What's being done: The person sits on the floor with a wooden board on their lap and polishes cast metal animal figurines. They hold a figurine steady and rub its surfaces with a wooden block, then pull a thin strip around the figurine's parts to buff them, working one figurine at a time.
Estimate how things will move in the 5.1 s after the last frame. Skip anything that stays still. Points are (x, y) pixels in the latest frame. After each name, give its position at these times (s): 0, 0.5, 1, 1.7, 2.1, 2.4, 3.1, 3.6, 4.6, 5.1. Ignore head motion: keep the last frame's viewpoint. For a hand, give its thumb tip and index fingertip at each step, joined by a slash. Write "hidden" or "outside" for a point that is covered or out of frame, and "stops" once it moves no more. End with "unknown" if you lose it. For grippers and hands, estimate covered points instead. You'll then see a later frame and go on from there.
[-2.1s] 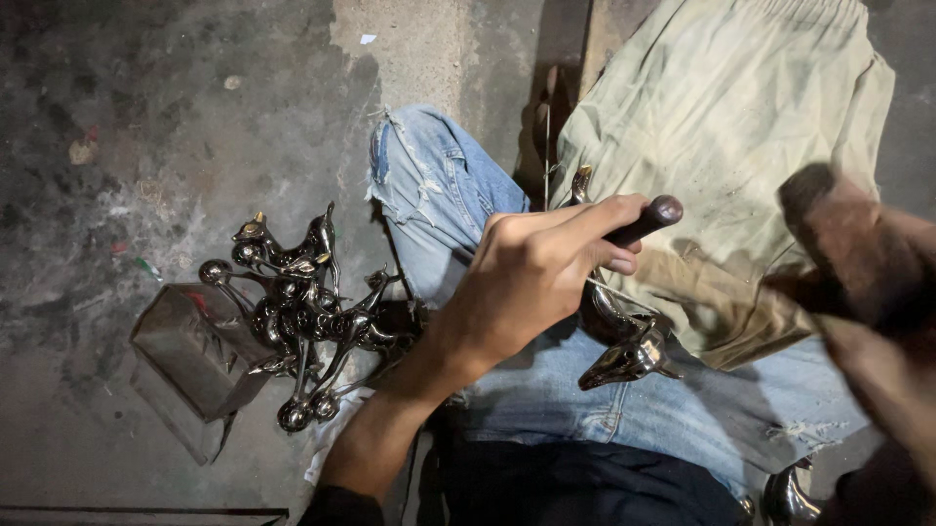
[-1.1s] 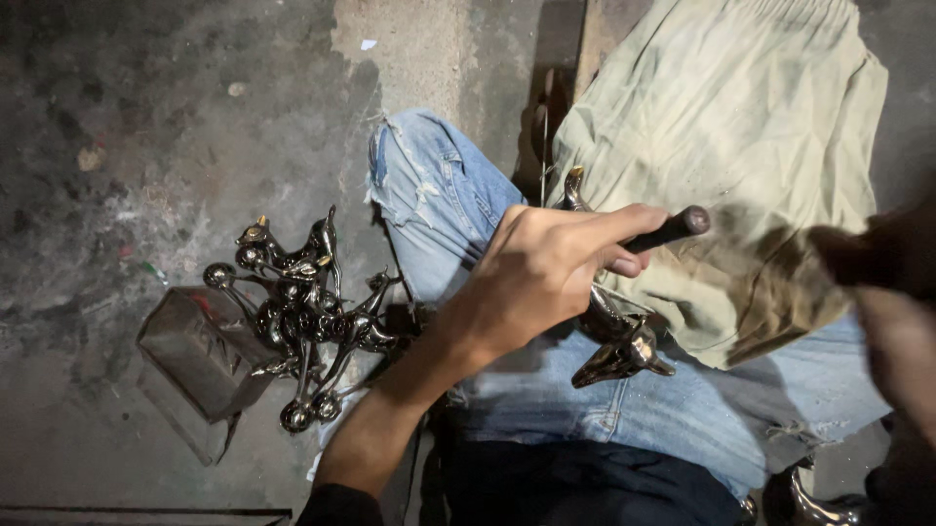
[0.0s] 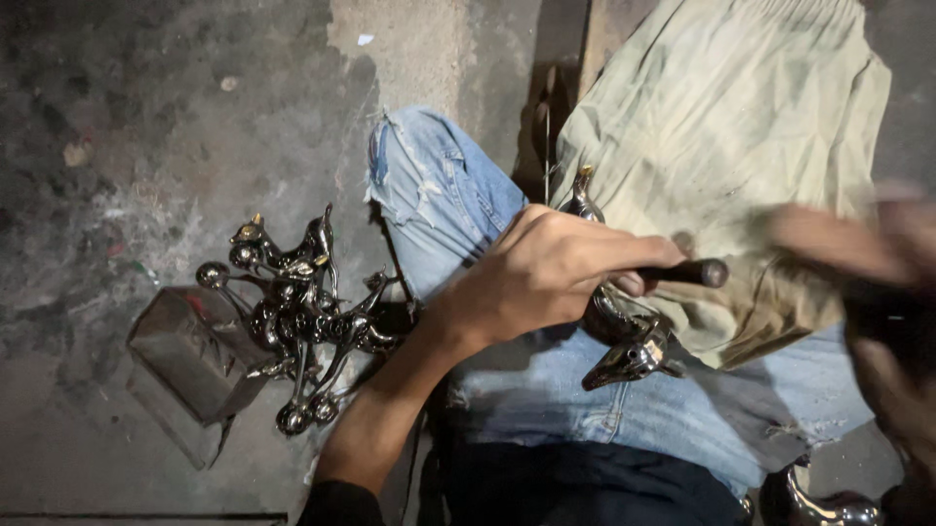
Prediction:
wooden block: (856, 263) (795, 286) (722, 262) (587, 228) (649, 159) (835, 190) (875, 170) (888, 171) hidden hidden
metal punch with red tip: (670, 272) (664, 287) (487, 264) (511, 249) (515, 194) (544, 248) (639, 233) (649, 235) (603, 220) (614, 218)
left hand: (626, 256)/(667, 251) (639, 274)/(670, 261) (535, 264)/(528, 266) (514, 234)/(516, 228) (551, 189)/(526, 200) (554, 260)/(557, 242) (607, 237)/(658, 210) (602, 233)/(643, 220) (622, 251)/(619, 218) (630, 255)/(619, 237)
right hand: (811, 308)/(860, 248) (818, 318)/(853, 244) (658, 312)/(695, 266) (607, 281)/(613, 193) (636, 232)/(653, 176) (739, 250)/(781, 205) (798, 255)/(781, 244) (799, 221)/(793, 145) (806, 184)/(797, 104) (806, 162)/(792, 84)

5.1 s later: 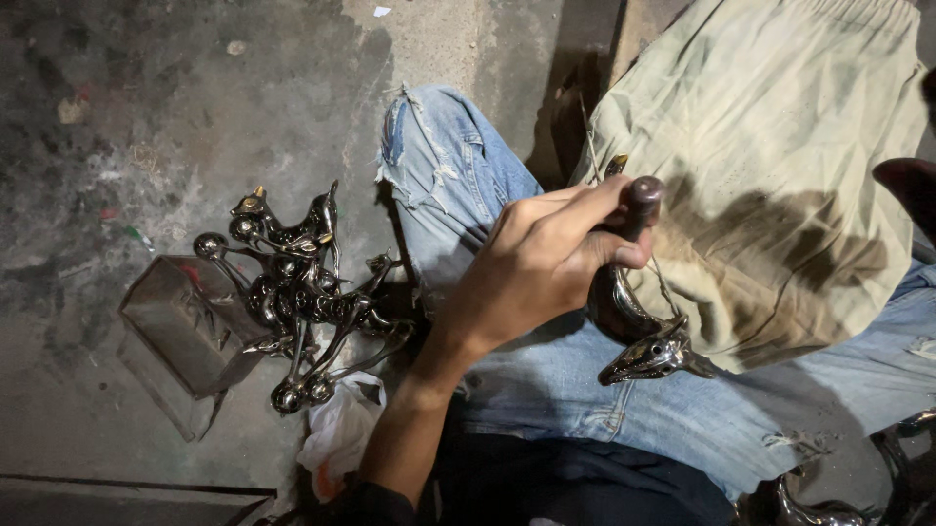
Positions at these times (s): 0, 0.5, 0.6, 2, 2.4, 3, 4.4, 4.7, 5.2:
wooden block: hidden hidden (815, 156) (667, 123) (631, 126) (626, 116) (922, 72) (795, 195) (928, 166)
metal punch with red tip: (633, 215) (638, 214) (637, 218) (590, 217) (566, 218) (539, 233) (673, 200) (687, 214) (680, 213)
left hand: (647, 254)/(637, 234) (634, 243)/(635, 245) (631, 241)/(643, 226) (610, 237)/(606, 244) (592, 223)/(588, 220) (571, 247)/(558, 239) (660, 235)/(676, 177) (642, 237)/(687, 193) (612, 241)/(683, 182)
right hand: (830, 171)/(825, 89) (780, 149)/(757, 69) (768, 140)/(744, 60) (713, 103)/(659, 46) (693, 103)/(646, 75) (643, 116)/(517, 86) (828, 234)/(806, 135) (824, 262)/(821, 156) (884, 225)/(905, 154)

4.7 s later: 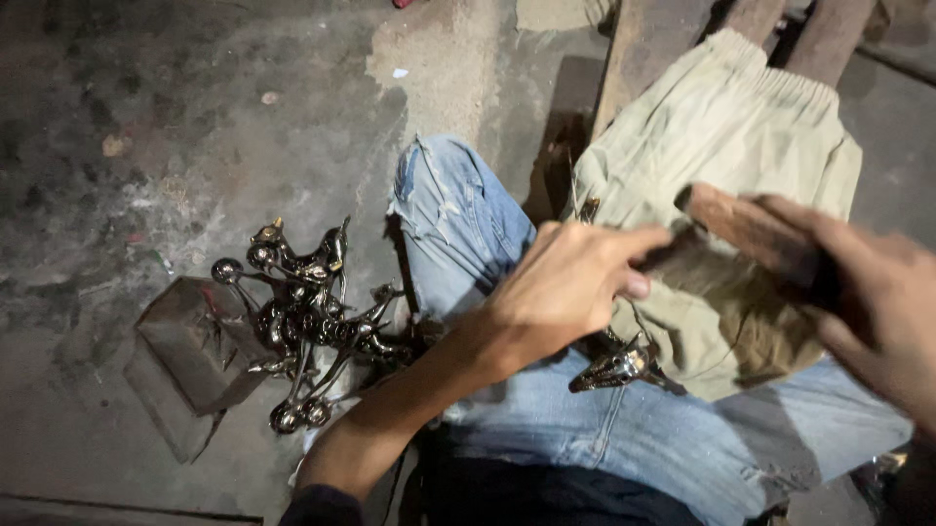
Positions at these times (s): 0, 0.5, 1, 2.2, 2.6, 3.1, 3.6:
wooden block: (760, 241) (875, 220) (868, 233) (856, 242) (703, 183) (859, 240) (789, 415)
metal punch with red tip: (661, 253) (655, 252) (673, 262) (605, 251) (605, 250) (561, 243) (505, 230)
left hand: (623, 272)/(661, 234) (596, 275)/(657, 225) (617, 271)/(678, 243) (604, 264)/(609, 246) (597, 264)/(602, 241) (571, 251)/(578, 243) (549, 247)/(526, 235)
right hand: (792, 303)/(781, 208) (844, 272)/(857, 210) (805, 288)/(824, 205) (779, 245)/(846, 206) (733, 226)/(725, 137) (804, 301)/(814, 210) (824, 371)/(879, 337)

